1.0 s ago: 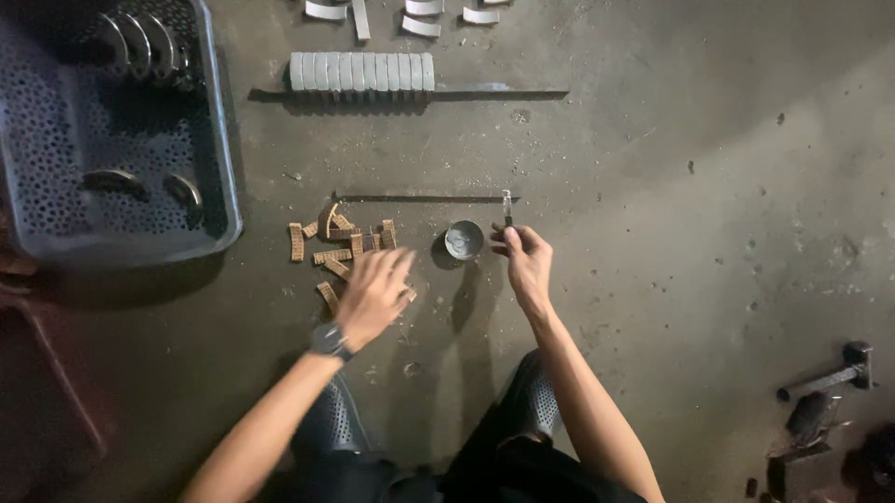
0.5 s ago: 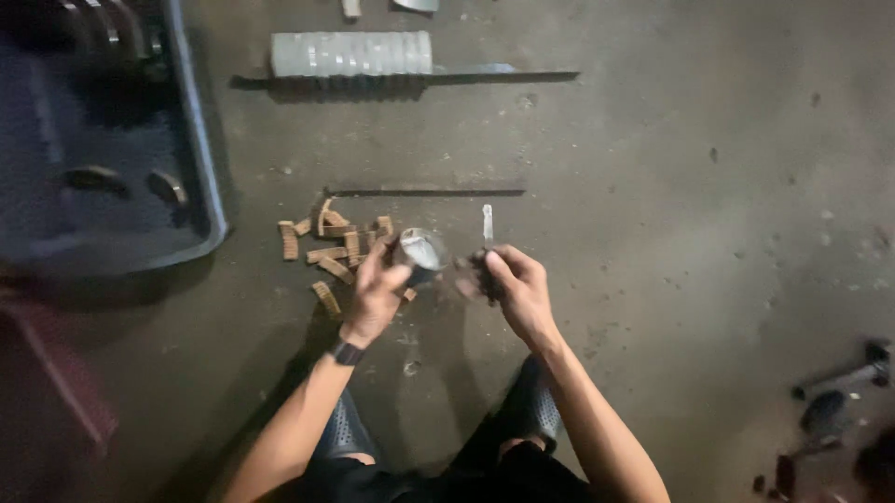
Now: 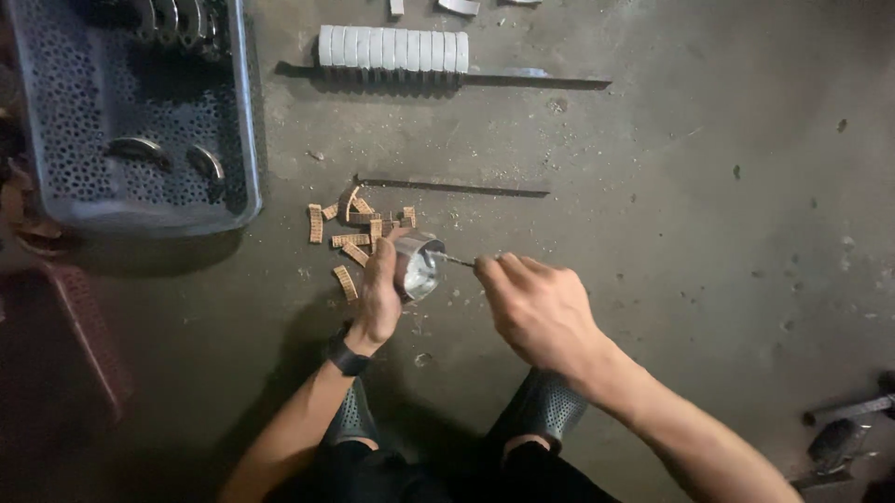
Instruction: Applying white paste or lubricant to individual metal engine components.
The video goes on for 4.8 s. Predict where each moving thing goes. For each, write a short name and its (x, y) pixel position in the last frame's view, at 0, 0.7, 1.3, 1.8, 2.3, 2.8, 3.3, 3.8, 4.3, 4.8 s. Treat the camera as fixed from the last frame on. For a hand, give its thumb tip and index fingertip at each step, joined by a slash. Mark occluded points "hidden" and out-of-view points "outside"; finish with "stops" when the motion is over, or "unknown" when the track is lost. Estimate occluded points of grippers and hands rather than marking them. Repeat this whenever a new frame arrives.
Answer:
small metal cup of white paste: (417, 268) (439, 266) (441, 264) (438, 258) (439, 257) (438, 256) (431, 247) (431, 251) (432, 251) (449, 258)
small spatula knife with dark handle: (467, 263) (464, 259) (452, 264) (452, 260) (464, 256) (448, 287) (460, 274) (472, 274) (477, 278) (475, 256)
left hand: (373, 242)/(414, 229) (398, 238)/(442, 232) (402, 235)/(442, 234) (398, 235)/(434, 238) (398, 230)/(437, 222) (399, 237)/(434, 214) (397, 220)/(438, 231) (400, 223)/(445, 247) (405, 223)/(451, 243) (417, 226)/(458, 247)
right hand: (492, 284)/(487, 263) (472, 275)/(488, 278) (457, 276)/(474, 284) (460, 275)/(473, 280) (482, 278)/(490, 267) (456, 291)/(453, 303) (471, 291)/(472, 275) (480, 288)/(480, 269) (483, 291)/(486, 271) (479, 269)/(489, 273)

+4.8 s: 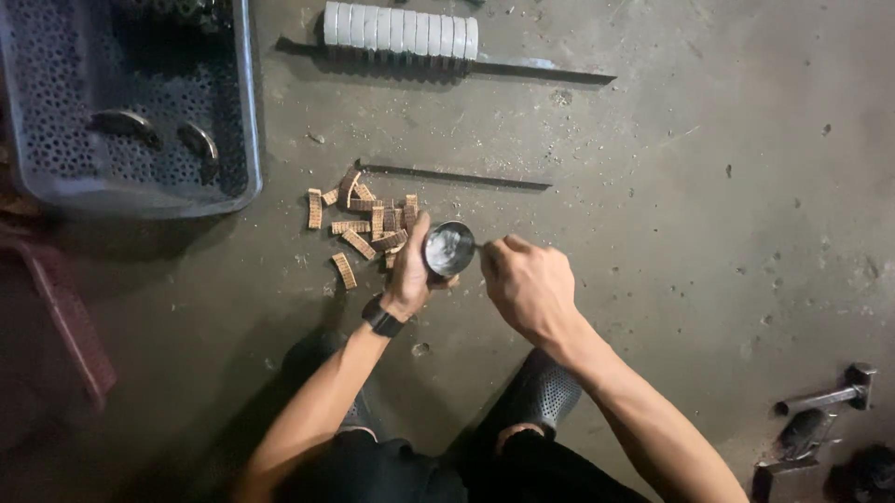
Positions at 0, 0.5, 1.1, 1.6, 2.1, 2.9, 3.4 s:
small metal cup of white paste: (449, 250) (447, 250) (460, 241) (459, 247) (462, 253) (447, 227) (453, 234)
small spatula knife with dark handle: (477, 247) (460, 259) (488, 228) (478, 238) (473, 253) (492, 246) (481, 234)
left hand: (417, 218)/(458, 239) (417, 219)/(456, 245) (432, 213)/(456, 238) (428, 217)/(461, 220) (448, 212)/(476, 243) (418, 201)/(457, 231) (422, 202)/(459, 225)
right hand: (482, 261)/(491, 265) (474, 271)/(478, 270) (505, 246)/(512, 239) (492, 245)/(499, 248) (507, 261)/(510, 242) (503, 258)/(505, 238) (488, 251)/(477, 228)

